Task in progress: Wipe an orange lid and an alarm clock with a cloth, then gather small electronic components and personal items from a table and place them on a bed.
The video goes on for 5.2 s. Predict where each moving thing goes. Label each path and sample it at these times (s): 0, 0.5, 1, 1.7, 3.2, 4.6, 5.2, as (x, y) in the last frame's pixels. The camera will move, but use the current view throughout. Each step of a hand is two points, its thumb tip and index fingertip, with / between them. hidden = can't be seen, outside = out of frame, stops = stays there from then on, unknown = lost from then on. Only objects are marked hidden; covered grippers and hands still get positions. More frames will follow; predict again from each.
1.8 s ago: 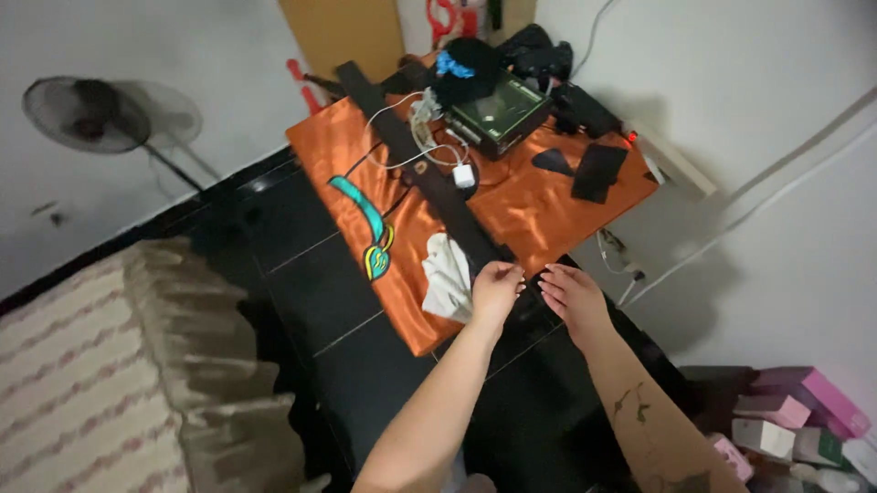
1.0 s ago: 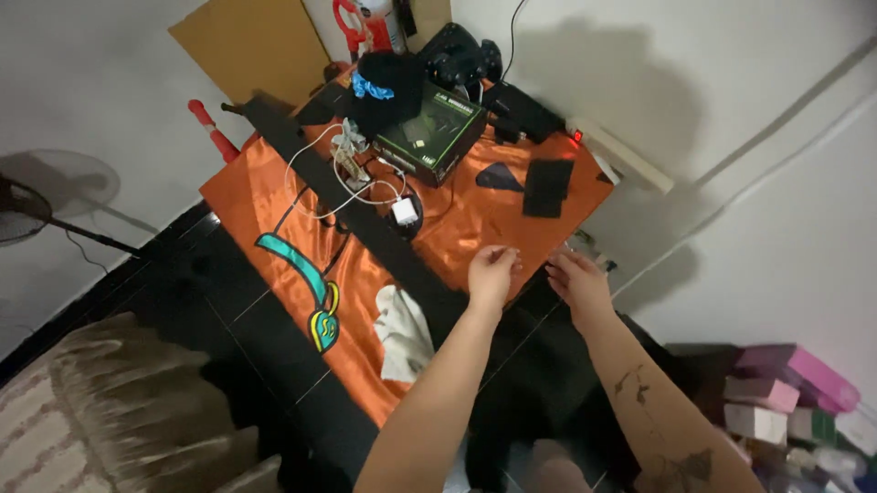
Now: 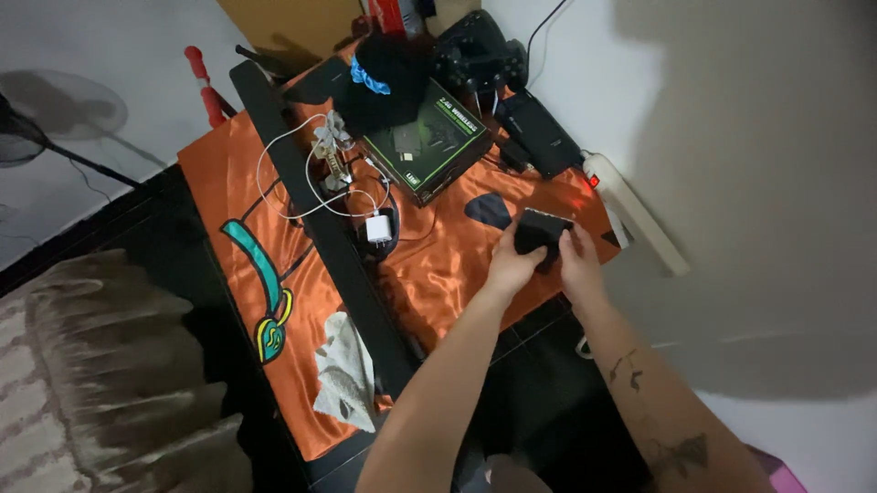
black folding phone stand: (543, 236) (538, 245) (508, 255) (305, 339) outside outside outside
left hand: (544, 249)/(517, 218) (537, 244)/(517, 238) (509, 258)/(503, 240) (312, 350)/(298, 333) outside outside outside
right hand: (567, 233)/(570, 223) (561, 230)/(549, 232) (532, 219)/(525, 221) (307, 300)/(316, 299) outside outside outside

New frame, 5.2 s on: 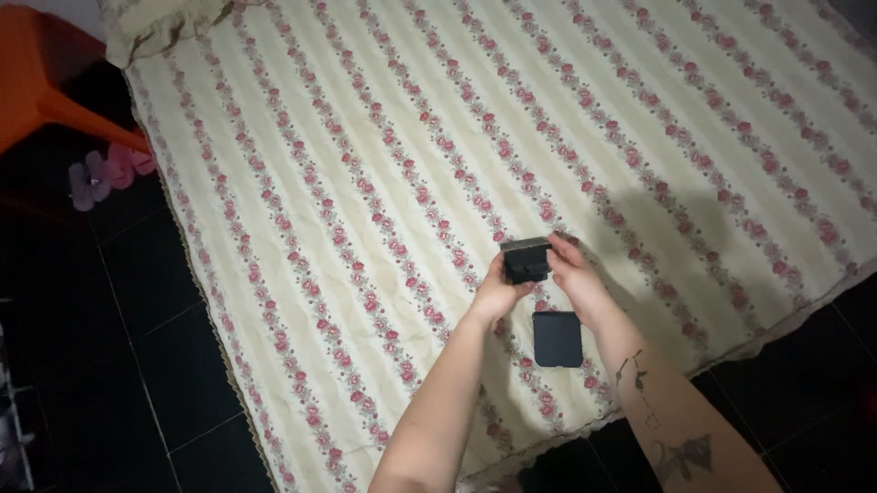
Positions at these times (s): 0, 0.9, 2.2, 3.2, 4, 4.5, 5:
left hand: (532, 285)/(513, 251) (581, 274)/(570, 260) outside outside outside outside outside
right hand: (549, 253)/(549, 238) (596, 267)/(586, 265) outside outside outside outside outside

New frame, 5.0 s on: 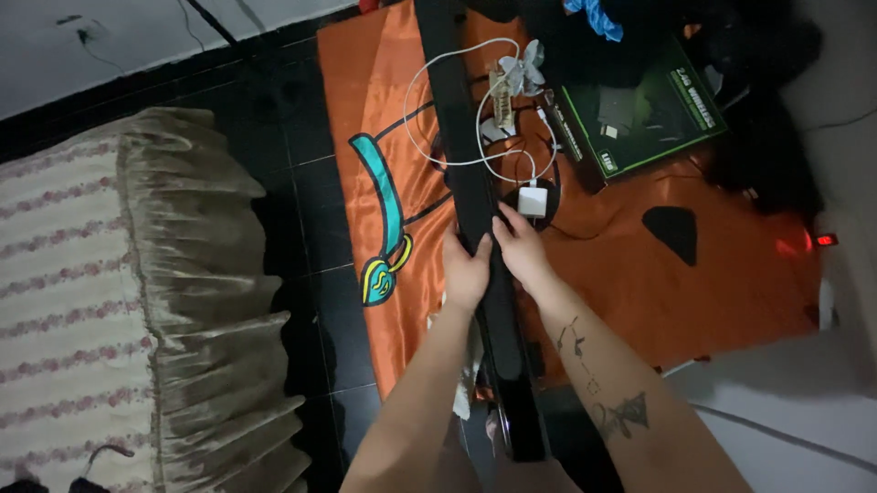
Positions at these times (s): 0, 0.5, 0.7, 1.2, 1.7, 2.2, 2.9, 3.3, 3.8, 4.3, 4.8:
long black soundbar: (480, 226) (472, 201) (474, 199) (476, 186) (473, 181) (468, 172) (468, 175) (468, 175) (468, 178) (470, 183) (450, 190)
left hand: (487, 239)/(459, 219) (501, 233)/(465, 187) (505, 231)/(463, 185) (511, 226)/(475, 173) (509, 205)/(480, 152) (503, 203)/(483, 152) (499, 203)/(480, 152) (500, 206)/(481, 153) (499, 204)/(480, 153) (507, 205)/(452, 159) (488, 221)/(433, 180)
right hand: (494, 220)/(498, 203) (486, 203)/(490, 187) (492, 187)/(494, 169) (494, 165)/(493, 165) (496, 159)/(508, 162) (492, 156)/(498, 171) (489, 155)/(492, 174) (490, 156)/(495, 177) (495, 151)/(502, 176) (484, 158)/(507, 168) (463, 174)/(496, 135)

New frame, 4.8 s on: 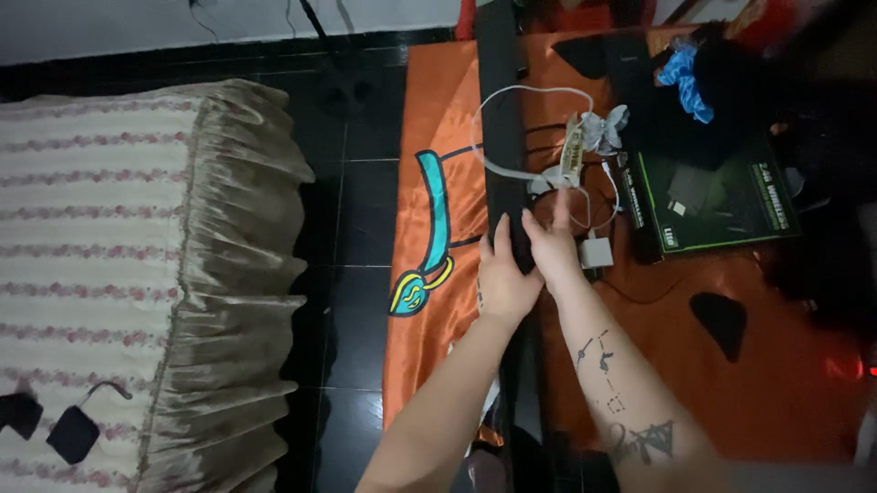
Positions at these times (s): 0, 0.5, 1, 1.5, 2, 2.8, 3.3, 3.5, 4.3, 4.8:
long black soundbar: (511, 226) (471, 254) (374, 311) (118, 436) outside outside outside outside outside outside
left hand: (544, 265)/(499, 213) (506, 280)/(448, 230) (422, 306)/(336, 264) (161, 398)/(129, 369) outside outside outside outside outside outside
right hand: (528, 214)/(568, 185) (512, 219)/(502, 225) (430, 240)/(408, 246) (217, 332)/(229, 320) (32, 445)/(52, 433) outside outside outside outside outside

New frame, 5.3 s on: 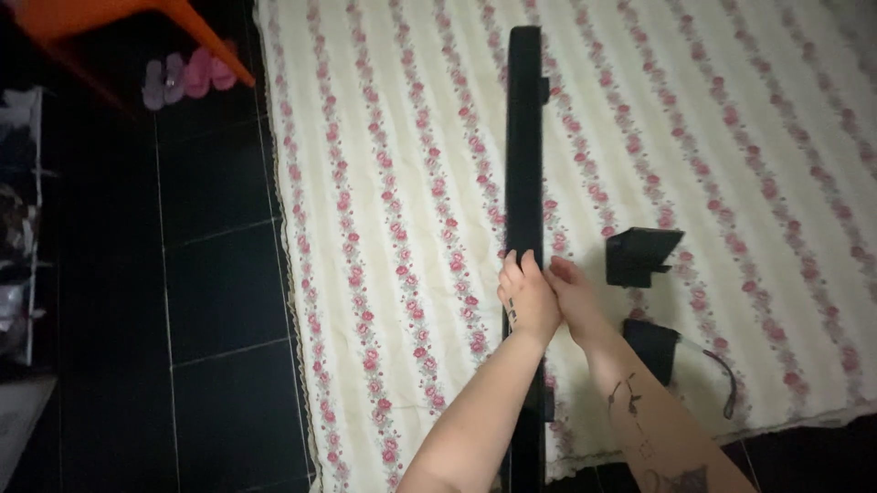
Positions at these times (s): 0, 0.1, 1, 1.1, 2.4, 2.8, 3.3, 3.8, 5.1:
long black soundbar: (525, 260) (528, 258) (559, 333) (559, 333) hidden hidden hidden hidden hidden
left hand: (545, 282)/(525, 250) (555, 281)/(539, 248) outside outside outside outside outside outside outside
right hand: (548, 272)/(550, 260) (559, 270)/(559, 259) (855, 416)/(832, 391) outside outside outside outside outside outside

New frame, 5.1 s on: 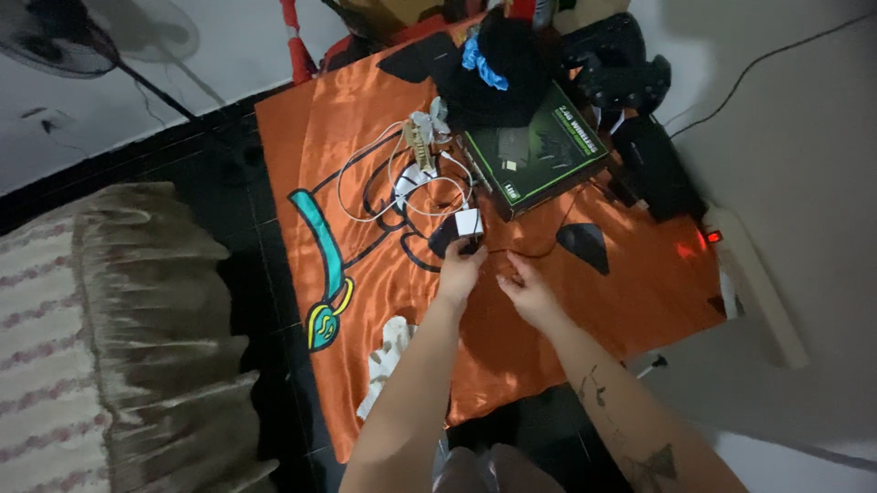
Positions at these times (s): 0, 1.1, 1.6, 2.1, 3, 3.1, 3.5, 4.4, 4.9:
thin black power cable: (528, 255) (564, 262) (612, 235) (619, 241) (644, 284) stops
black and green box: (534, 153) (534, 153) (534, 153) (534, 153) (538, 145) (536, 145) (535, 151) (512, 241) (511, 265)
left hand: (483, 248)/(468, 241) (515, 275)/(510, 270) (556, 292)/(547, 275) (506, 248)/(485, 213) (532, 188)/(489, 188) (531, 189)/(487, 189) (516, 195)/(481, 187) (465, 274)/(452, 250) (482, 257)/(455, 219)
right hand: (498, 278)/(508, 252) (519, 253)/(526, 248) (581, 237)/(579, 266) (594, 254)/(609, 241) (544, 191)/(585, 190) (544, 190)/(583, 190) (555, 186)/(594, 188) (556, 211)/(614, 199) (526, 233)/(572, 193)

